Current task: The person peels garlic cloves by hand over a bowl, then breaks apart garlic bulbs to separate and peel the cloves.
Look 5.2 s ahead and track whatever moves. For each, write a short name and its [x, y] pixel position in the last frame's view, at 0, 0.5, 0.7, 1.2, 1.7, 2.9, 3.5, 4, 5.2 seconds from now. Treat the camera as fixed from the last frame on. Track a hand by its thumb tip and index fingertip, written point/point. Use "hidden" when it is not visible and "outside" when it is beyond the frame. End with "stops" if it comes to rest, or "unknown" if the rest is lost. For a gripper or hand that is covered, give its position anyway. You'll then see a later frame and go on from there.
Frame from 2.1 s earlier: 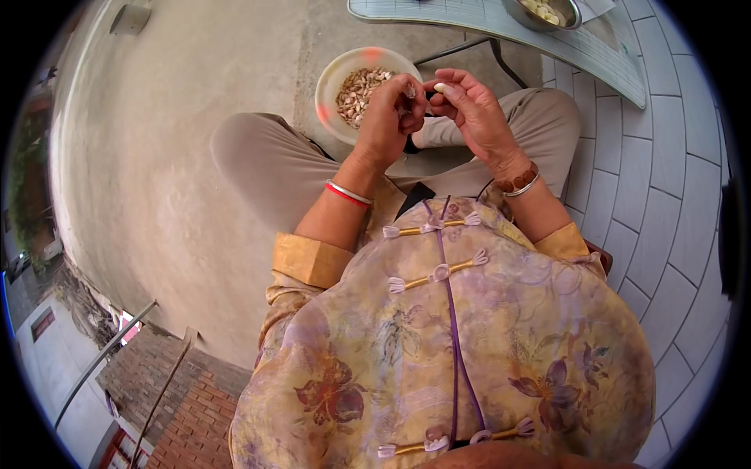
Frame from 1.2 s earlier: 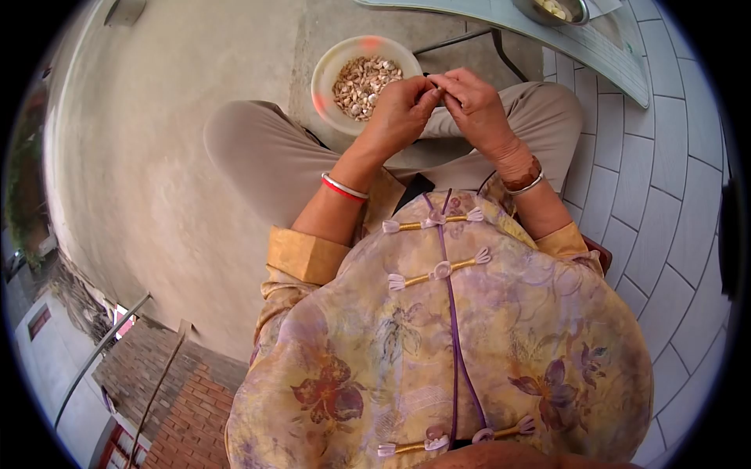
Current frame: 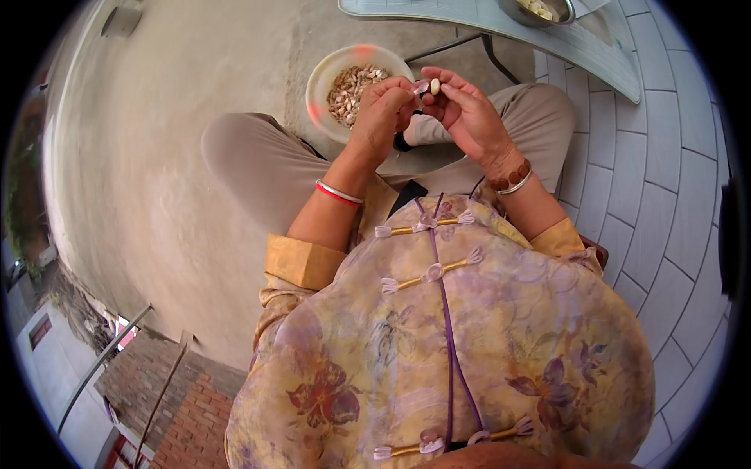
left hand: [409, 91]/[411, 100] [410, 87]/[408, 109] [421, 84]/[429, 106] [393, 72]/[398, 81] [354, 60]/[363, 61] [276, 61]/[279, 71] [249, 208]/[256, 215] [307, 158]/[316, 168] [248, 48]/[254, 59]
right hand: [446, 79]/[424, 71] [419, 92]/[419, 96] [425, 92]/[423, 95] [510, 5]/outside [456, 45]/[454, 37] [374, 212]/[359, 203] [342, 203]/[345, 205] [359, 140]/[354, 140] [415, 104]/[406, 101]

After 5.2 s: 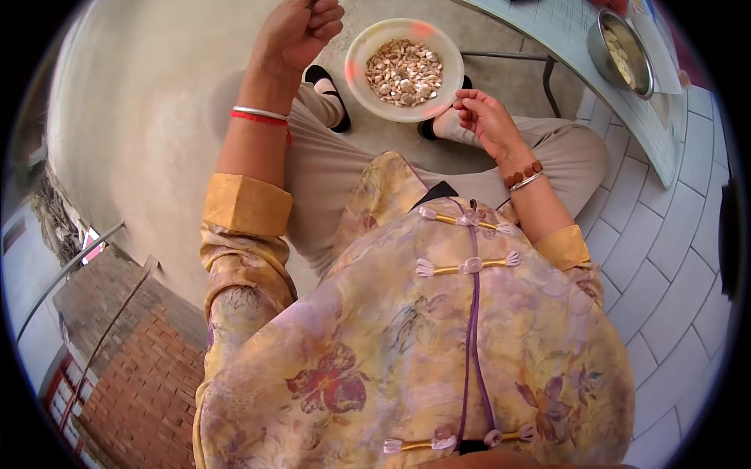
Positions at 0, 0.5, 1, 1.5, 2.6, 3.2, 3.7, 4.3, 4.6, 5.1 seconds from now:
white plastic basin with orange marks: [404, 70] [404, 70] [427, 76] [426, 74] [478, 127] [473, 123] [481, 126] [476, 120] stops
left hand: outside outside outside outside [373, 16]/[364, 31] [366, 37]/[363, 50] [375, 34]/[362, 46] [364, 35]/[359, 47] [358, 46]/[358, 57] [367, 56]/[362, 67]
right hand: [465, 100]/[457, 95] [467, 103]/[465, 98] [489, 99]/[504, 90] [494, 103]/[490, 99] [552, 168]/[545, 144] [559, 162]/[558, 139] [572, 163]/[577, 147] [577, 165]/[587, 157] [583, 164]/[593, 162] [577, 168]/[596, 148]

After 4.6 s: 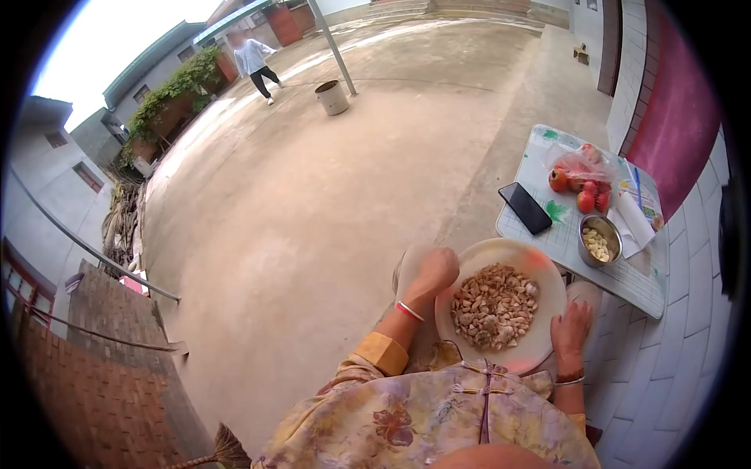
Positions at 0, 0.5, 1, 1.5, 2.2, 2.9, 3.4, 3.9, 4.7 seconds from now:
garlic clove: hidden hidden hidden hidden [487, 286] [501, 289] [504, 296] stops
left hand: [453, 259]/[451, 265] [455, 264]/[451, 271] [487, 280]/[493, 280] [478, 280]/[486, 278] [480, 275]/[485, 276] [497, 291]/[499, 289] [499, 298]/[501, 296] [496, 294]/[495, 297] [505, 294]/[503, 299]
right hand: [565, 316]/[571, 311] [562, 320]/[571, 302] [548, 306]/[549, 295] [522, 295]/[522, 292] [492, 289]/[492, 286] [510, 292]/[503, 289] [511, 294]/[506, 294] stops

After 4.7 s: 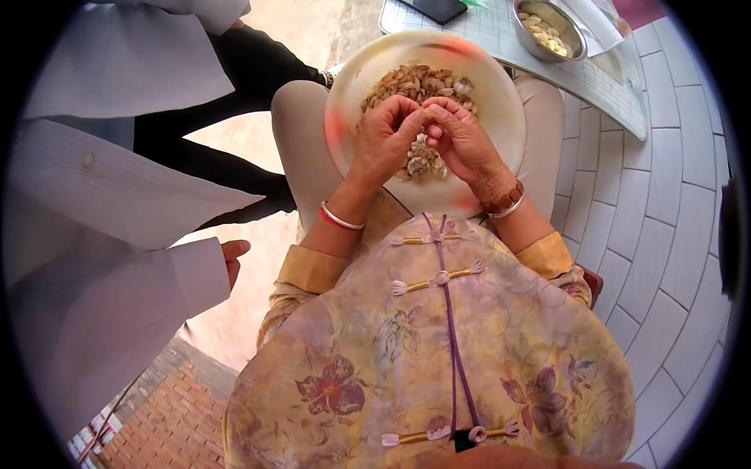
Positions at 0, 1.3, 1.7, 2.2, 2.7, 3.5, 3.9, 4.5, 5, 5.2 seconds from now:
left hand: [421, 111]/[422, 119] [417, 113]/[419, 122] [416, 111]/[419, 121] [420, 120]/[420, 131] [425, 118]/[423, 119] [417, 117]/[421, 123] [417, 115]/[420, 122] [435, 125]/[422, 110] stops
right hand: [436, 107]/[428, 107] [427, 116]/[419, 110] [426, 117]/[416, 114] [439, 110]/[427, 112] [431, 120]/[426, 115] [426, 124]/[423, 118] [438, 111]/[428, 112] [433, 112]/[431, 117] [440, 112]/[435, 115] [441, 115]/[437, 118]

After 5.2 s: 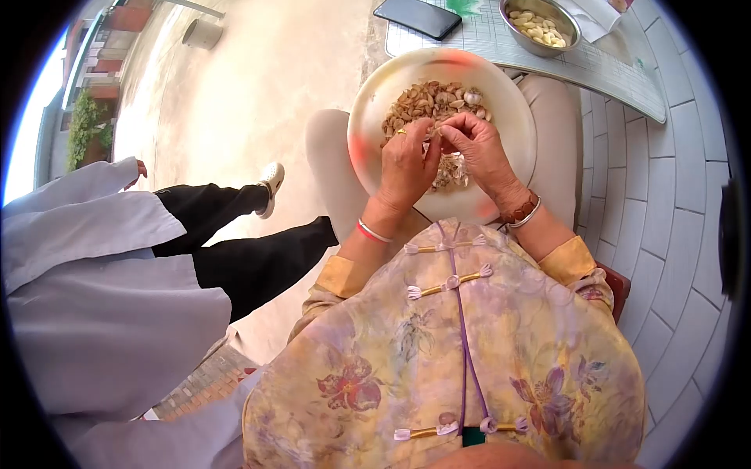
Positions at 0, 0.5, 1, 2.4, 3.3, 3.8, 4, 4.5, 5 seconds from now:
left hand: [435, 138]/[431, 127] [437, 139]/[433, 134] [419, 134]/[418, 137] [425, 138]/[424, 134] [429, 141]/[427, 139] [421, 138]/[423, 142] [414, 135]/[417, 138] [413, 127]/[421, 135] [432, 144]/[428, 146]
right hand: [444, 128]/[442, 131] [443, 127]/[443, 133] [443, 125]/[441, 130] [447, 128]/[443, 122] [439, 130]/[438, 126] [443, 131]/[431, 129] [438, 133]/[425, 131] [446, 126]/[434, 121] [442, 127]/[438, 125]

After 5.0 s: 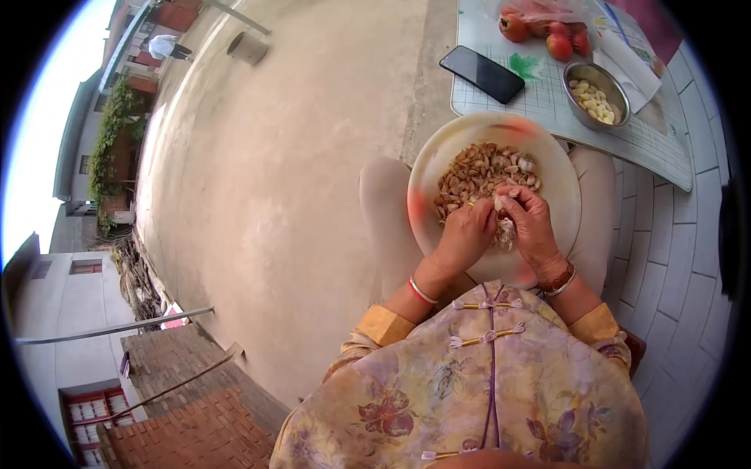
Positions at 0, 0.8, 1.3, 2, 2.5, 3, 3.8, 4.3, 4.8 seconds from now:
left hand: [492, 213]/[488, 215] [481, 206]/[484, 218] [479, 208]/[481, 220] [498, 205]/[495, 197] [480, 194]/[487, 204] [489, 205]/[488, 208] [481, 205]/[483, 211] [476, 205]/[480, 214] [479, 203]/[481, 206]
right hand: [503, 197]/[499, 195] [509, 194]/[503, 188] [501, 202]/[490, 201] [515, 191]/[505, 189] [494, 218]/[490, 201] [499, 211]/[497, 195] [491, 214]/[489, 202] [496, 207]/[487, 204] [504, 201]/[496, 194]

